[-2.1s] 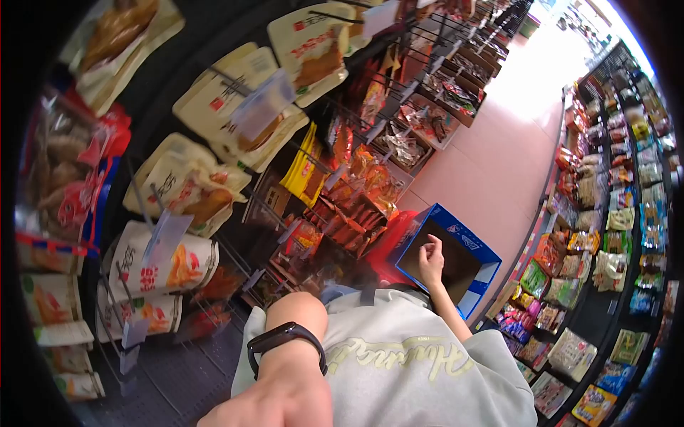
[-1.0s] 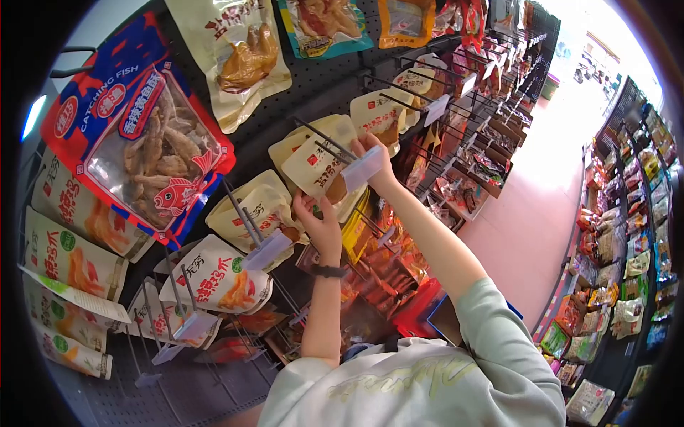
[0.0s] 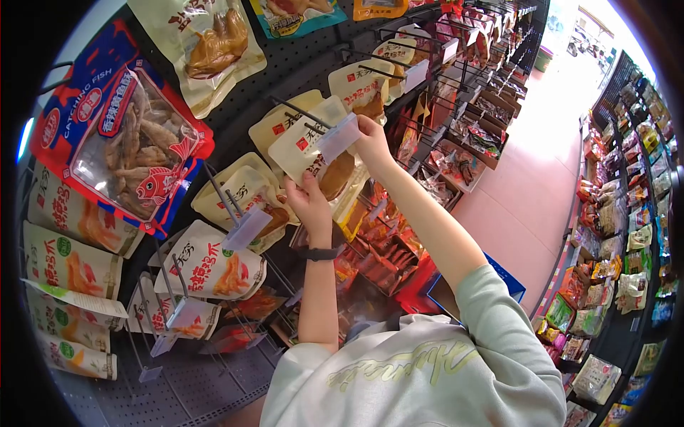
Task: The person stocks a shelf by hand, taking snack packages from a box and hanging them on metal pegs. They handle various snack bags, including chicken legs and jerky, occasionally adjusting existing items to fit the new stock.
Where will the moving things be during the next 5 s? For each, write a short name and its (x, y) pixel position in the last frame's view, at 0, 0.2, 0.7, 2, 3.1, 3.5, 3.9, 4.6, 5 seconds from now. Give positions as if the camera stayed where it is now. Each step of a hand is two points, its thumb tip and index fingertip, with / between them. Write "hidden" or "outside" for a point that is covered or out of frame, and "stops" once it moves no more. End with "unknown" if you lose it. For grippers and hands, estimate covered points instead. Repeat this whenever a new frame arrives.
cream chicken snack pouch: (320, 157) (324, 161) (346, 177) (481, 268) (443, 279) (449, 262) stops
cream chicken snack pouch: (280, 126) (280, 126) (280, 126) (280, 126) (280, 126) (280, 126) (280, 126) (319, 158) (346, 168)
left hand: (308, 172)/(301, 160) (311, 176)/(303, 164) (324, 186)/(314, 172) (464, 280)/(461, 281) (449, 286)/(450, 278) (420, 257)/(424, 250) (322, 193)/(303, 174) (311, 175)/(282, 167) (335, 184)/(336, 181)
right hand: (345, 120)/(342, 127) (350, 123)/(348, 131) (370, 132)/(368, 141) (490, 265)/(487, 265) (438, 282)/(434, 282) (466, 243)/(468, 238) (341, 162)/(339, 150) (336, 133)/(340, 133) (361, 136)/(361, 140)

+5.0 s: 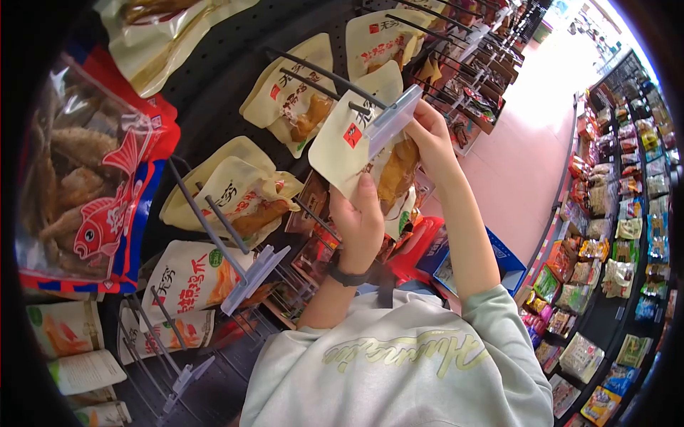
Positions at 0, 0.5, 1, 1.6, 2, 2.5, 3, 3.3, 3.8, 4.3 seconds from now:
cream chicken snack pouch: (468, 250) (468, 250) (468, 250) (463, 277) (443, 282) (442, 278) (448, 282) (450, 264) stops
cream chicken snack pouch: (372, 149) (398, 168) (504, 251) (468, 265) (454, 259) (440, 261) stops
blue cardboard box: (470, 265) (470, 265) (470, 265) (470, 265) (470, 265) (470, 265) (470, 265) (470, 265) (474, 281) (470, 281)
left hand: (364, 176)/(362, 168) (395, 196)/(392, 185) (500, 272)/(496, 262) (464, 272)/(459, 274) (447, 275)/(447, 261) (436, 276)/(435, 272) (439, 273)/(437, 270) (439, 278)/(436, 267) (446, 271)/(440, 265) (455, 271)/(451, 270)
right hand: (397, 110)/(394, 113) (426, 138)/(420, 140) (517, 236)/(512, 232) (469, 267)/(473, 265) (459, 284)/(467, 287) (455, 281)/(468, 286) (460, 284)/(459, 283) (453, 267)/(452, 268) (433, 266)/(429, 266) (443, 271)/(438, 268)

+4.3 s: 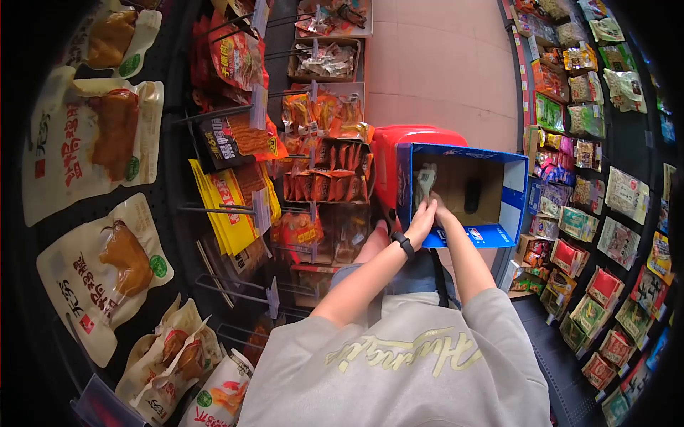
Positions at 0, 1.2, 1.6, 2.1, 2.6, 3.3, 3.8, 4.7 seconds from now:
blue cardboard box: (462, 195) (461, 191) (459, 212) (469, 211) (474, 194) (456, 199) (457, 176) (457, 176)
red plastic stool: (404, 144) (404, 144) (404, 144) (404, 144) (404, 144) (404, 144) (420, 155) (421, 140)
left hand: (435, 199)/(431, 192) (424, 200)/(415, 180) (413, 205)/(406, 196) (420, 213)/(417, 204) (417, 205)/(415, 206) (438, 224)/(416, 207) (386, 171)/(388, 171) (392, 176)/(394, 176)
right hand: (425, 192)/(418, 189) (415, 180)/(411, 181) (410, 202)/(408, 199) (510, 223)/(528, 215) (514, 194)/(516, 188) (467, 176)/(464, 178) (455, 170)/(453, 172) (458, 172)/(456, 174)

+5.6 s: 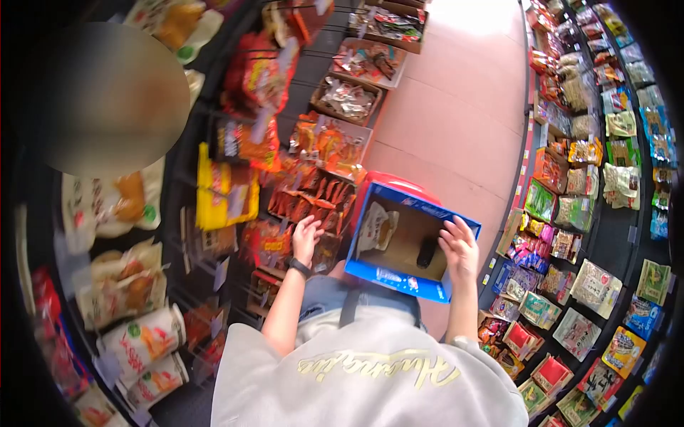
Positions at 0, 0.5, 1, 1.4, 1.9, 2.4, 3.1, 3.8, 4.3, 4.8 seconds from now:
cream chicken snack pouch: (115, 201) (115, 201) (115, 201) (101, 178) (106, 180) (124, 201) (138, 204) (374, 214) (432, 239) (402, 232)
left hand: (312, 224)/(313, 217) (240, 264)/(241, 252) (155, 265)/(136, 253) (152, 201)/(145, 194) (158, 193)/(151, 185) (164, 227)/(156, 214) (190, 233)/(181, 218) (354, 240)/(350, 222) (411, 263)/(420, 240) (392, 253)/(395, 237)
right hand: (453, 241)/(456, 219) (339, 240)/(332, 228) (142, 249)/(140, 215) (100, 238)/(94, 220) (101, 246)/(90, 241) (121, 268)/(108, 266) (126, 292)/(114, 290) (352, 251)/(386, 214) (432, 261)/(437, 256) (396, 245)/(399, 244)

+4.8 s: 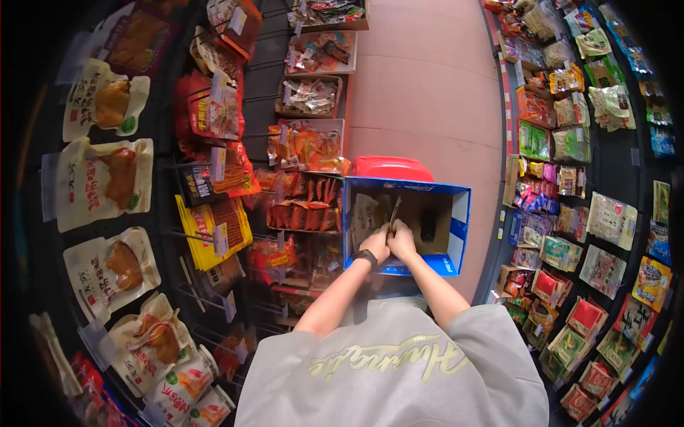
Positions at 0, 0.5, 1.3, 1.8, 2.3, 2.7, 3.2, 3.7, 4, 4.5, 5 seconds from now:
cream chicken snack pouch: (393, 216) (373, 219) (373, 219) (373, 219) (373, 219) (373, 219) (373, 219) (373, 219) (373, 219) (373, 219) hidden
cream chicken snack pouch: (112, 272) (112, 272) (106, 262) (112, 256) (128, 268) (145, 278) (167, 280) (383, 243) (425, 237) (396, 224) (377, 213)
left hand: (388, 240)/(387, 223) (306, 264)/(306, 252) (118, 296)/(106, 308) (112, 299)/(108, 292) (129, 317)/(128, 306) (143, 328)/(133, 316) (164, 333)/(148, 320) (351, 277)/(340, 270) (411, 263)/(414, 245) (386, 233)/(381, 221) (370, 235)/(363, 224)
right hand: (390, 231)/(393, 228) (353, 226)/(354, 224) (101, 269)/(86, 247) (87, 252)/(89, 244) (97, 265)/(101, 260) (106, 278)/(108, 275) (130, 280)/(134, 275) (435, 250)/(424, 221) (426, 241)/(423, 234) (396, 227)/(398, 224) (370, 230)/(369, 224)

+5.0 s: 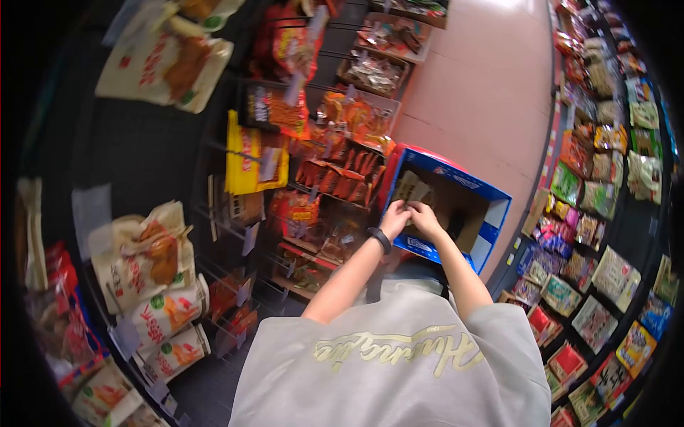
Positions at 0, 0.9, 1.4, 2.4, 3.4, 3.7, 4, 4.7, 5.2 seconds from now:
yellow jerky packet: (256, 157) (256, 157) (262, 171) (302, 182) (452, 206) (447, 224) (437, 215) (434, 198) (434, 198)
left hand: (409, 211)/(404, 200) (259, 189)/(256, 190) (257, 193)/(259, 190) (263, 202)/(264, 195) (413, 231)/(419, 221) (433, 248)/(431, 247) (424, 240)/(426, 235) (382, 217)/(384, 206) (267, 197)/(243, 197)
right hand: (408, 208)/(408, 203) (255, 215)/(243, 189) (245, 199)/(248, 178) (298, 163)/(307, 142) (502, 207)/(500, 207) (477, 218)/(477, 216) (452, 212)/(459, 200) (405, 206)/(406, 205) (256, 206)/(261, 195)

